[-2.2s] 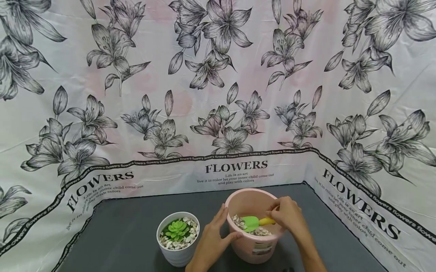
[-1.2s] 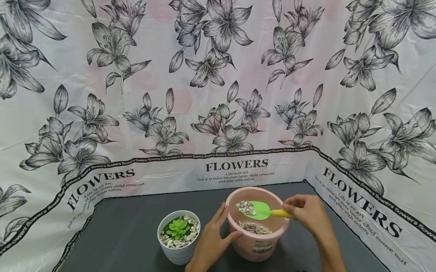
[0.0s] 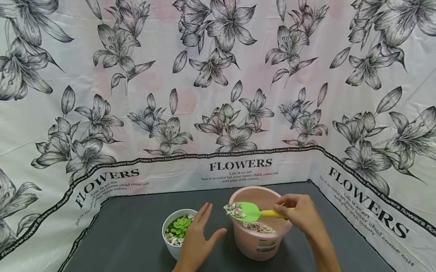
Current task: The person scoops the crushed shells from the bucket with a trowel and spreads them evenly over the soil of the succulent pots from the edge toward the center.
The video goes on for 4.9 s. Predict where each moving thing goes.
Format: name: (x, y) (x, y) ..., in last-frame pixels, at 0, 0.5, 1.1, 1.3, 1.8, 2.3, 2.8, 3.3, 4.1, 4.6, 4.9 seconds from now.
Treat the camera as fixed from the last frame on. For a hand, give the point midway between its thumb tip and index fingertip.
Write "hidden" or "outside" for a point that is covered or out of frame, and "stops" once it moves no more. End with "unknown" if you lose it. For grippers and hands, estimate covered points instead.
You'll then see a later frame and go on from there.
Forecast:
green trowel with yellow handle: (258, 213) (250, 212) (235, 215) (231, 216) (223, 217) (212, 219) (197, 223) (188, 224) (182, 223) (188, 215) (198, 215)
left hand: (223, 213) (215, 214) (203, 215) (200, 215) (191, 217) (183, 221) (178, 228) (181, 233) stops
right hand: (276, 205) (269, 204) (252, 206) (248, 207) (239, 208) (227, 208) (209, 213) (197, 213) (193, 217) (198, 211) (215, 208)

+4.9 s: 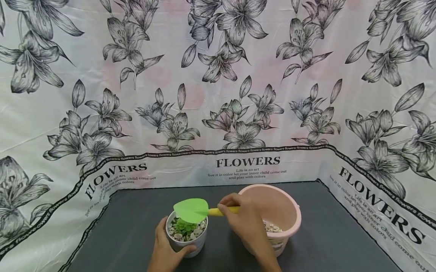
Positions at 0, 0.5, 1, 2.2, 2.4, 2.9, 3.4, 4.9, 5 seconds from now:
green trowel with yellow handle: (205, 212) (228, 212) (248, 206) (277, 211) (275, 217) (267, 218) (267, 220) (272, 211) (270, 210)
left hand: (185, 228) (195, 221) (208, 216) (246, 211) (250, 212) (251, 214) (250, 213) (246, 215) (243, 214)
right hand: (222, 205) (246, 206) (267, 201) (283, 208) (281, 214) (275, 213) (276, 208) (291, 201) (290, 202)

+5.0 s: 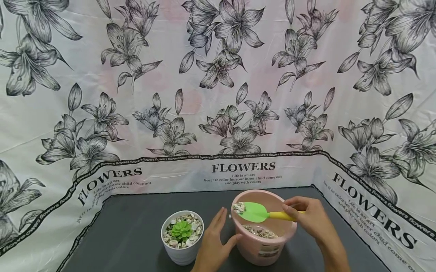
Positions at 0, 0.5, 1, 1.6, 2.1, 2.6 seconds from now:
green trowel with yellow handle: (265, 214) (255, 217) (248, 217) (237, 217) (223, 218) (203, 221)
left hand: (238, 217) (223, 217) (211, 215) (191, 215) (181, 216) (178, 226)
right hand: (285, 205) (273, 206) (267, 207) (255, 206) (241, 206) (217, 208)

